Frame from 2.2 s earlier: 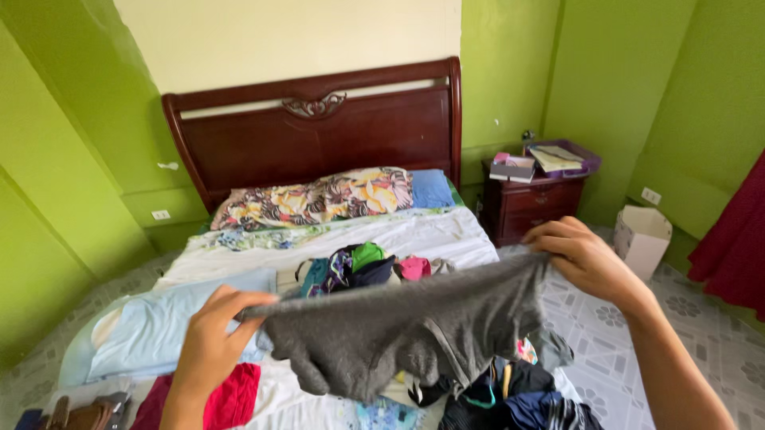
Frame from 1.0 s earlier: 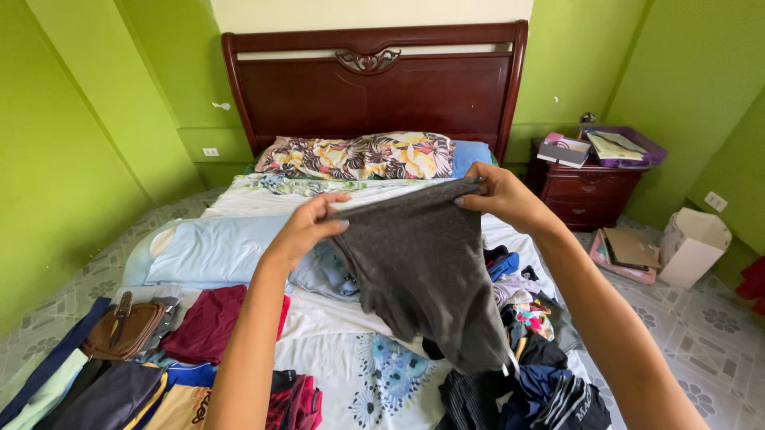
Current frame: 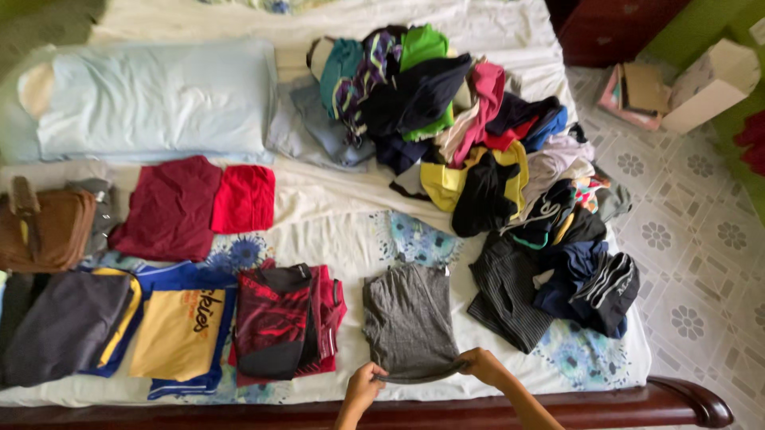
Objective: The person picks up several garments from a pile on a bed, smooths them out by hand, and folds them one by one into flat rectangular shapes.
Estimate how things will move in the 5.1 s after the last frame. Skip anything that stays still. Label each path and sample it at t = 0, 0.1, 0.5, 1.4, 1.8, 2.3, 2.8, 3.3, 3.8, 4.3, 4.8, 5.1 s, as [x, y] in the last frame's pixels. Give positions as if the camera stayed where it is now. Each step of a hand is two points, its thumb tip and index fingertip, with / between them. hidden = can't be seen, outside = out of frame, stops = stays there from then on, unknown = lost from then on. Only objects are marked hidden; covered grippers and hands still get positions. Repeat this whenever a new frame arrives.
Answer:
gray T-shirt: [410, 322] [409, 313] [415, 305] [414, 306] [414, 307] [321, 277] [163, 318] [192, 330] [190, 333] [190, 333] hidden hidden
left hand: [383, 380]/[386, 369] [378, 364]/[382, 355] [383, 289]/[380, 282] [390, 311]/[365, 303] [393, 314]/[394, 314] [300, 298]/[296, 286] [167, 357]/[172, 357] [183, 370]/[173, 371] [192, 385]/[174, 394] [255, 317]/[237, 308] [437, 247]/[436, 240] [466, 234]/[462, 232]
right hand: [457, 371]/[450, 359] [457, 358]/[453, 352] [447, 288]/[444, 284] [457, 326]/[471, 316] [437, 319]/[422, 324] [361, 256]/[362, 249] [202, 285]/[199, 277] [237, 300]/[243, 295] [238, 286]/[246, 277] [353, 235]/[349, 232] [514, 187]/[510, 189] [501, 158]/[496, 157]

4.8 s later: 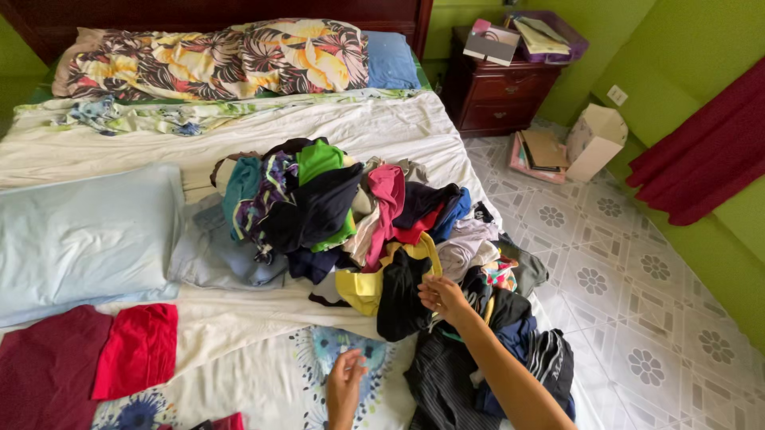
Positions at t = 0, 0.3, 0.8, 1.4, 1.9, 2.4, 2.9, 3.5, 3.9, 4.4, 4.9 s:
dark pink printed T-shirt: [384, 205] [384, 205] [390, 207] [410, 168] outside outside outside outside [543, 376] [545, 364] [447, 392]
left hand: [358, 362]/[357, 352] [390, 338]/[387, 334] [350, 353]/[345, 344] [333, 311]/[337, 299] [285, 244]/[321, 188] [435, 295]/[470, 291] [536, 316]/[527, 303] [537, 263]/[505, 252] [428, 265]/[429, 262] [418, 209]/[416, 196] [285, 280]/[264, 279]
right hand: [429, 279]/[427, 280] [414, 248]/[410, 246] [386, 213]/[389, 203] [420, 52]/[412, 62] [435, 192]/[419, 183] [569, 302]/[539, 277] [634, 208]/[595, 184] [576, 247]/[562, 234] [567, 205]/[562, 195] [583, 221]/[598, 167] [445, 299]/[432, 286]

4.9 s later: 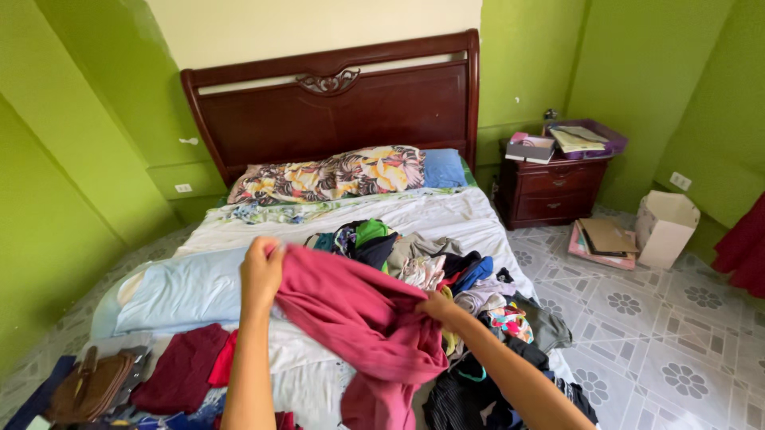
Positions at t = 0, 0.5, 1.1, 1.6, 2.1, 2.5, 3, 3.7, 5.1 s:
dark pink printed T-shirt: [368, 328] [437, 322] [405, 340] [415, 345] [447, 319] [400, 326] [382, 328] [430, 329] [416, 335]
left hand: [284, 242]/[278, 243] [390, 287]/[388, 285] [399, 245]/[405, 249] [379, 305]/[368, 294] [390, 274]/[394, 275] [392, 241]/[396, 243] [277, 260]/[281, 269] [404, 260]/[407, 267] [390, 259]/[404, 262]
right hand: [411, 310]/[407, 304] [427, 267]/[417, 256] [416, 310]/[415, 294] [418, 271]/[417, 268] [484, 243]/[479, 239] [445, 280]/[446, 271] [453, 289]/[456, 281] [460, 246]/[457, 247] [443, 239]/[442, 242]

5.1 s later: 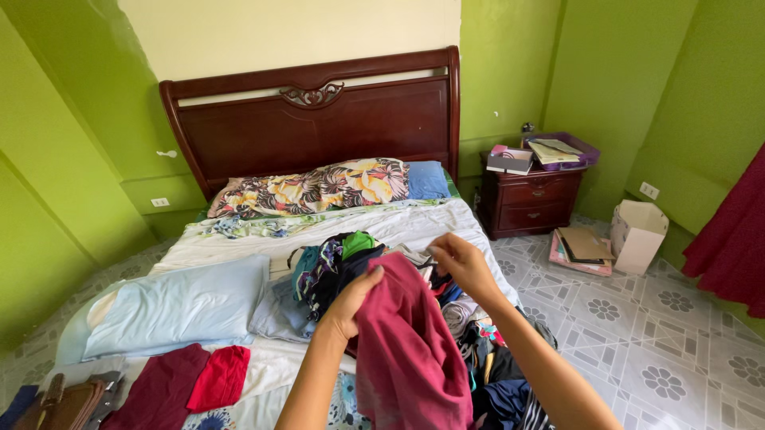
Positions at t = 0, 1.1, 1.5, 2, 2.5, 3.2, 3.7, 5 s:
dark pink printed T-shirt: [409, 349] [421, 312] [384, 366] [374, 352] [378, 327] [350, 272] [292, 280] [305, 401]
left hand: [382, 271]/[396, 273] [350, 406]/[331, 397] [347, 281]/[374, 291] [338, 244]/[379, 243] [324, 282]/[326, 274] [332, 147]/[353, 164] [159, 115]/[198, 133] [204, 306]/[189, 305]
right hand: [435, 250]/[434, 253] [503, 165]/[506, 137] [453, 197]/[446, 185] [386, 307]/[381, 303] [430, 248]/[418, 233] [471, 265]/[464, 274] [436, 321]/[433, 327] [358, 310]/[353, 316]

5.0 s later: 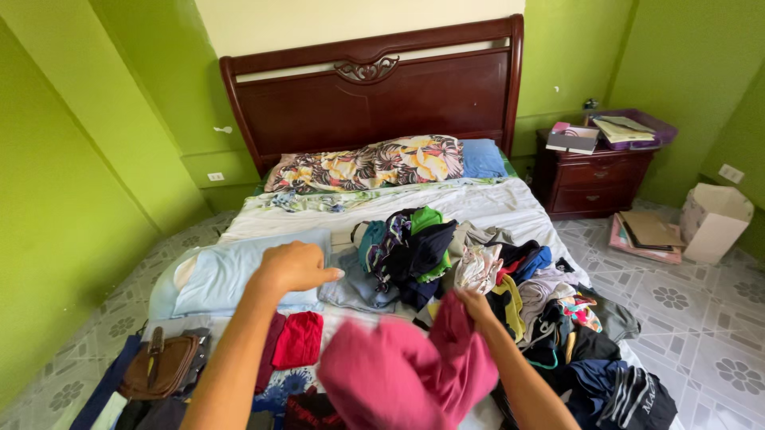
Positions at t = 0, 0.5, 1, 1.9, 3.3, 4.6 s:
dark pink printed T-shirt: [406, 370] [442, 333] [464, 315] [532, 313] [484, 275] [428, 274]
left hand: [343, 274]/[322, 273] [427, 272]/[435, 262] [489, 240]/[486, 235] [451, 263]/[424, 256] [323, 187]/[338, 185] [290, 205]/[282, 200]
right hand: [455, 286]/[448, 292] [451, 256]/[452, 248] [500, 275]/[489, 256] [664, 223]/[654, 214] [680, 151]/[679, 141] [684, 177]/[678, 169]

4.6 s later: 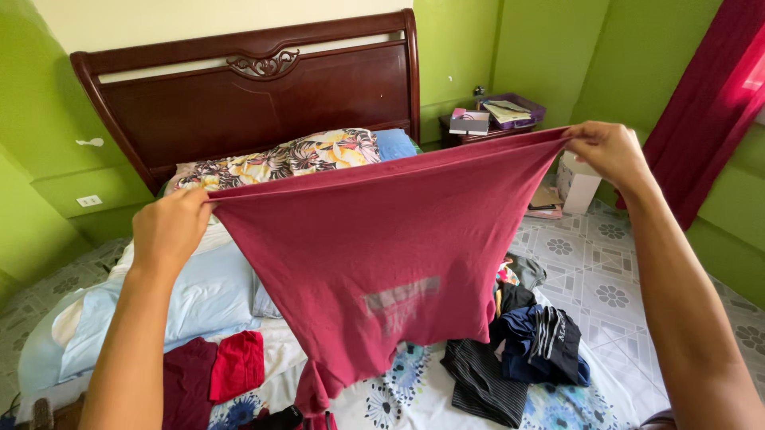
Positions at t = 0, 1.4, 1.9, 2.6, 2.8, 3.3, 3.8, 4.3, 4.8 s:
dark pink printed T-shirt: [377, 257] [389, 277] [381, 251] [372, 235] [385, 253] [333, 238] [403, 281] [347, 275] [370, 408]
left hand: [214, 206]/[203, 202] [285, 272]/[289, 276] [257, 222]/[256, 208] [242, 196]/[239, 194] [366, 166]/[365, 163] [340, 157]/[336, 153] [302, 233]/[299, 232] [292, 256]/[291, 248] outside
right hand: [573, 141]/[567, 135] [480, 224]/[476, 227] [496, 164]/[489, 161] [517, 130]/[506, 137] [391, 161]/[386, 161] [380, 259]/[380, 231] [439, 184]/[432, 177] [409, 238]/[397, 225] outside

